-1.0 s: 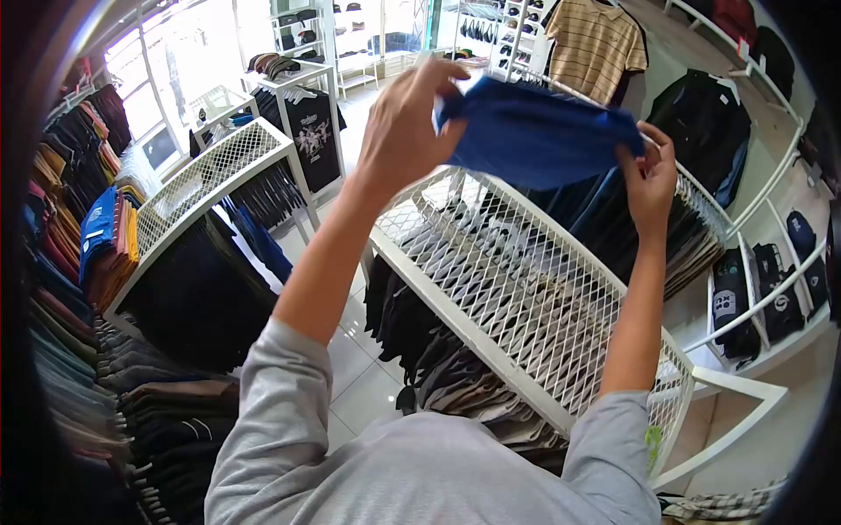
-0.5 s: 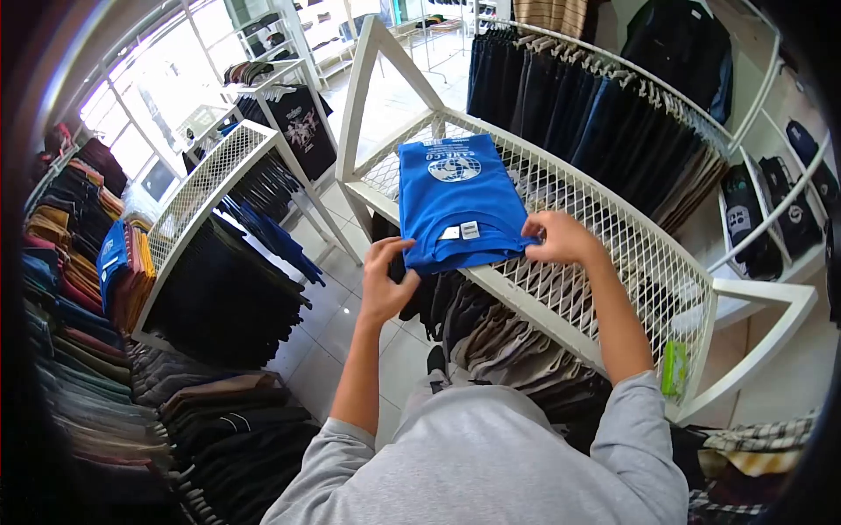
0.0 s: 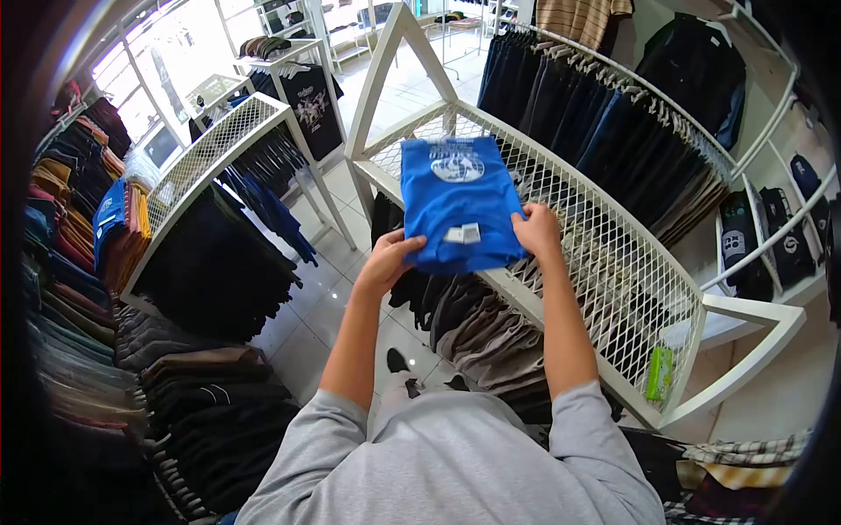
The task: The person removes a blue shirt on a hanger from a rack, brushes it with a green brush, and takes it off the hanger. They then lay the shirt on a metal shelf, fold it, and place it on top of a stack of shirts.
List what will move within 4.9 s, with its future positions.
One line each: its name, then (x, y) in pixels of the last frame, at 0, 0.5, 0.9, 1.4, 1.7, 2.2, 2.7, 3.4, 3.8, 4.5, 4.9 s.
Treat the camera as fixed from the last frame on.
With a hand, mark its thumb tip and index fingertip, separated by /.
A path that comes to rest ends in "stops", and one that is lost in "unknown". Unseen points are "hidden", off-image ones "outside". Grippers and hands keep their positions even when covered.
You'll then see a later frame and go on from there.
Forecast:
folded blue T-shirt with white globe print: (460, 201) (388, 263) (237, 270) (137, 274) (111, 247) (110, 220) (114, 221) (99, 218) stops
left hand: (424, 234)/(429, 230) (352, 257)/(364, 247) (202, 276)/(215, 257) (112, 291)/(115, 275) (87, 261)/(89, 249) (92, 234)/(99, 238) (88, 222)/(86, 226) (86, 250)/(84, 251) (94, 225)/(93, 222) (105, 210)/(103, 209) (107, 218)/(106, 217)
right hand: (510, 218)/(522, 215) (425, 257)/(429, 248) (266, 253)/(264, 230) (143, 244)/(143, 219) (112, 214)/(110, 197) (119, 199)/(122, 203) (111, 185)/(115, 184) (112, 212)/(117, 198) (99, 214)/(98, 203) (107, 204)/(113, 190) (114, 214)/(118, 199)

